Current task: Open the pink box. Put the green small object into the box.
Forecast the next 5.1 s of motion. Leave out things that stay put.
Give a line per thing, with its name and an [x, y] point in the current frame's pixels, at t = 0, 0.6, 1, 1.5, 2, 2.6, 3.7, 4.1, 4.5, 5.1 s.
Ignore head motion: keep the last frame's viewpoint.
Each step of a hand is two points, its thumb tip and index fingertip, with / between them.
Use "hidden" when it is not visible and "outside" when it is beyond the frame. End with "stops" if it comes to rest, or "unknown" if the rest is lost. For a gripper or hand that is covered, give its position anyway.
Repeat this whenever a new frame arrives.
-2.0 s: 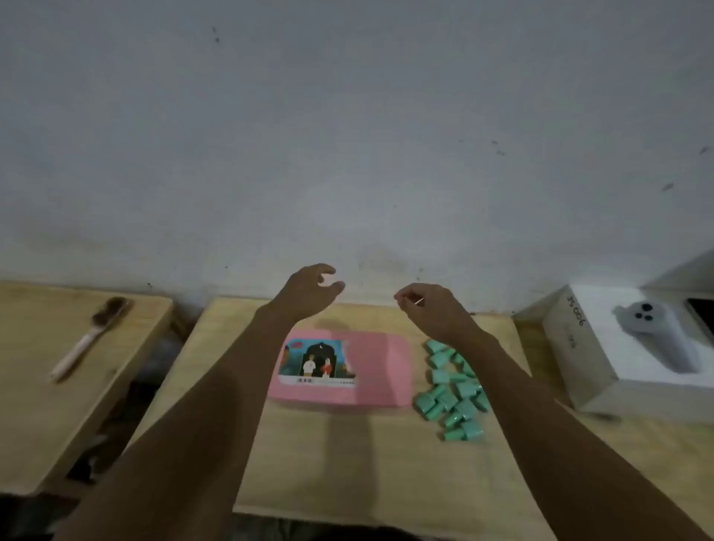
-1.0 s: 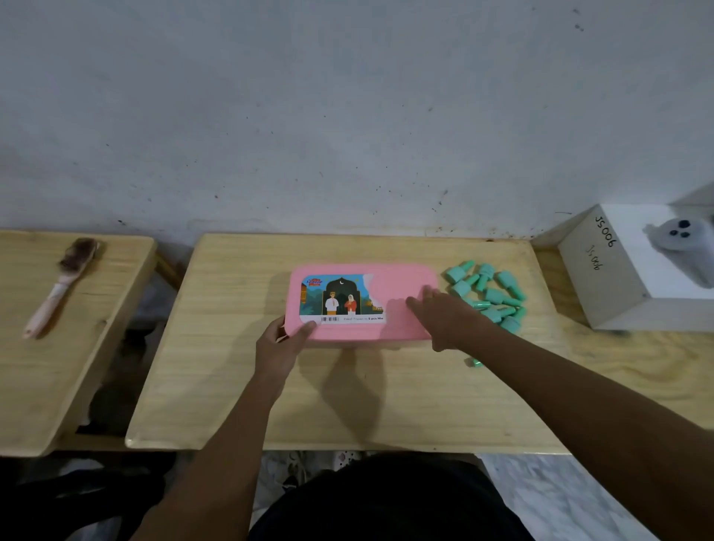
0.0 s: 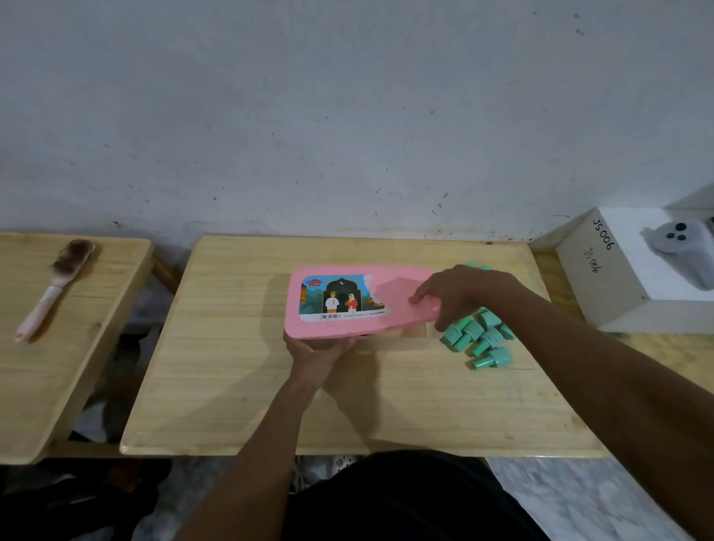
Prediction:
pink box lid with picture label: [364, 301] [376, 239] [308, 268] [246, 315] [245, 327] stops
wooden block with red stripe: hidden [361, 306] [361, 306] [361, 306] [361, 306] [361, 306] [343, 308] stops
small green bottle: [452, 334] [452, 334] [452, 334] [452, 334] [452, 334] [452, 334] hidden hidden [477, 314] [412, 281]
small green bottle: [495, 358] [495, 358] [495, 358] [495, 358] [495, 358] [495, 358] [495, 358] [500, 356] [532, 337] [461, 290]
left hand: [355, 343]/[304, 320] [330, 320]/[288, 316] [297, 276]/[307, 269] [191, 308]/[194, 316] [229, 323]/[202, 315] [292, 307]/[299, 323] [476, 317]/[476, 294] [469, 340]/[452, 315] [481, 318]/[472, 318] [413, 273]/[409, 268]
right hand: [435, 329]/[408, 298] [420, 235]/[413, 219] [308, 315]/[295, 293] [396, 305]/[413, 278] [436, 316]/[441, 287] [376, 307]/[385, 293] [498, 374]/[493, 353] [495, 366]/[495, 345] [533, 337]/[518, 337] [462, 287]/[465, 282]

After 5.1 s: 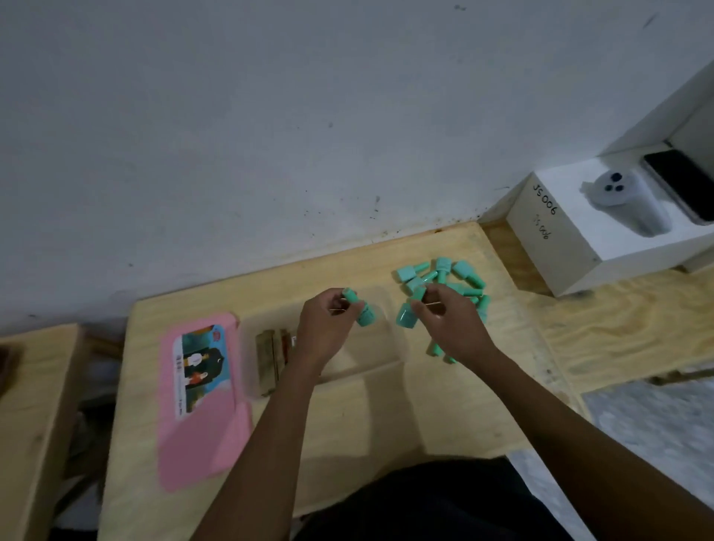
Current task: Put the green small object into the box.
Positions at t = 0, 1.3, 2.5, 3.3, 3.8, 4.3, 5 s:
small green bottle: [411, 310] [375, 299] stops
small green bottle: [440, 332] [440, 332] [440, 332] [436, 315] [397, 313] [348, 317] [358, 312]
small green bottle: [477, 316] [477, 316] [477, 315] [493, 312] [443, 306] [381, 300] [377, 307]
left hand: [360, 300]/[355, 294] [362, 306]/[359, 295] [439, 353]/[429, 340] [430, 312]/[429, 303] [406, 309]/[401, 305] [347, 315]/[342, 306] [361, 310]/[356, 302]
right hand: [413, 301]/[416, 292] [383, 307]/[383, 294] [487, 309]/[487, 310] [496, 303]/[495, 296] [448, 292]/[446, 276] [384, 296]/[388, 286] [381, 312]/[388, 302]

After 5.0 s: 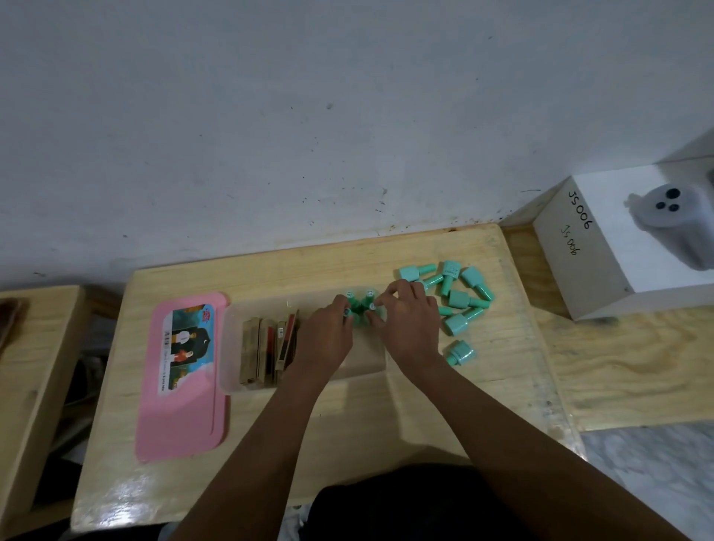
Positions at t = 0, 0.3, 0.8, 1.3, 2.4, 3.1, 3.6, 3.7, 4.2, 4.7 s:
small green bottle: [461, 321] [461, 321] [461, 321] [461, 321] [442, 318] [345, 329] [350, 323] stops
small green bottle: [459, 354] [459, 354] [459, 354] [465, 362] [497, 314] [370, 317] [372, 317] stops
left hand: [351, 311]/[347, 302] [355, 309]/[349, 302] [364, 306]/[354, 293] [450, 324]/[455, 307] [443, 299]/[449, 310] [343, 318]/[342, 324] [355, 325]/[354, 323] [356, 325]/[355, 320] [356, 326]/[354, 319] [365, 320]/[356, 308]
right hand: [373, 315]/[382, 305] [374, 314]/[381, 303] [427, 322]/[425, 309] [457, 362]/[454, 346] [517, 301]/[516, 300] [367, 321]/[377, 314] [369, 322]/[381, 313] [372, 323]/[381, 310] [377, 325]/[383, 313] [438, 309]/[441, 297]

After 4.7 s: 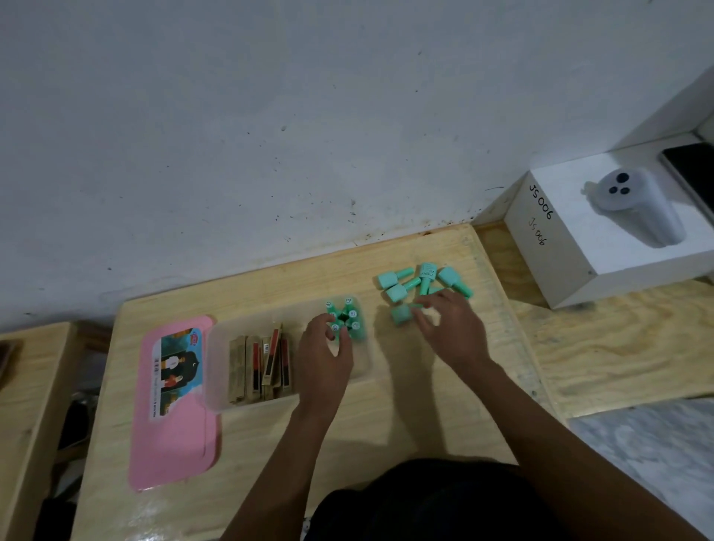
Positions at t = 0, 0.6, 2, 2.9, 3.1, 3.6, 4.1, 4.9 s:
small green bottle: [404, 313] [417, 305] [342, 334] [334, 340] [335, 340] [338, 341] [338, 342] hidden
small green bottle: [443, 298] [443, 298] [386, 341] [352, 338] [353, 335] [354, 335] [356, 336] hidden
left hand: [344, 327]/[334, 316] [420, 322]/[413, 297] [339, 317]/[339, 316] [337, 344]/[334, 330] [338, 344]/[335, 331] [341, 346]/[339, 332] [345, 345]/[340, 330] [438, 294]/[427, 282]
right hand: [414, 310]/[417, 298] [456, 307]/[460, 293] [404, 320]/[404, 338] [352, 334]/[359, 329] [355, 339]/[360, 324] [356, 344]/[367, 336] [354, 345]/[365, 335] [470, 293]/[479, 279]

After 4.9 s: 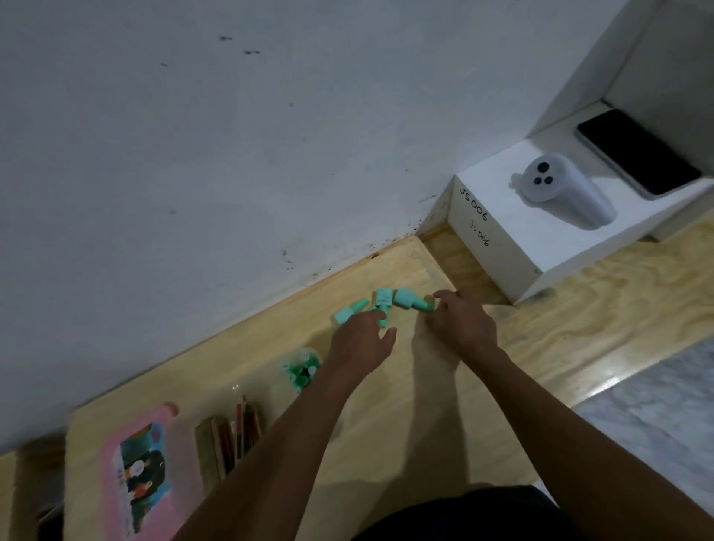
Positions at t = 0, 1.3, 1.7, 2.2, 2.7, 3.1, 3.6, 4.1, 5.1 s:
small green bottle: [384, 301] [350, 323] [291, 384] [285, 423] [303, 420] stops
small green bottle: [411, 300] [392, 304] [330, 376] [316, 410] [320, 408] stops
small green bottle: [353, 333] [353, 333] [353, 333] [353, 333] [353, 333] [353, 333] [353, 333] [353, 333] [369, 315]
left hand: [394, 324]/[382, 312] [342, 317]/[344, 310] [276, 370]/[278, 354] [281, 416]/[281, 404] [307, 424]/[302, 408] [312, 424]/[308, 405] [312, 424]/[306, 409] [297, 366]/[291, 365] [349, 316]/[346, 302]
right hand: [429, 311]/[436, 292] [418, 283]/[412, 294] [347, 345]/[345, 355] [313, 405]/[324, 396] [324, 406]/[332, 403] [322, 414]/[324, 398] [321, 413]/[325, 397] [375, 328]/[380, 327] [378, 315]/[379, 307]

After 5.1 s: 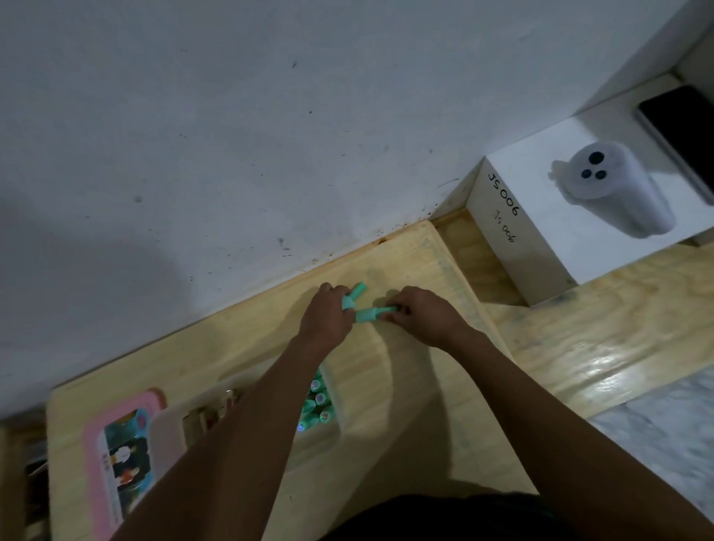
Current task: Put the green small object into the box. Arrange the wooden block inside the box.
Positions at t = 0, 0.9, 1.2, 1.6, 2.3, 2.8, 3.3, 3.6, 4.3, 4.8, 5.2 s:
small green bottle: [351, 297] [399, 334] [399, 328] [385, 343] [274, 427] [279, 457] [291, 446] [299, 443] [305, 435] hidden hidden
small green bottle: [373, 313] [416, 297] [419, 299] [417, 300] [328, 410] [319, 441] [322, 421] [325, 423] [322, 428] [315, 423] [309, 419]
left hand: [350, 309]/[347, 291] [418, 348]/[377, 327] [398, 337]/[385, 333] [387, 344]/[376, 335] [263, 420]/[270, 413] [278, 449]/[284, 437] [293, 449]/[300, 425] [299, 446]/[308, 432] [314, 444]/[308, 432] [162, 457]/[152, 443] [152, 475]/[164, 470]
right hand: [382, 312]/[383, 301] [430, 293]/[430, 311] [435, 298]/[434, 310] [435, 300]/[429, 304] [344, 406]/[348, 402] [321, 444]/[324, 422] [323, 424]/[337, 411] [321, 426]/[333, 410] [321, 437]/[329, 422] [251, 448]/[255, 435] [177, 463]/[184, 448]

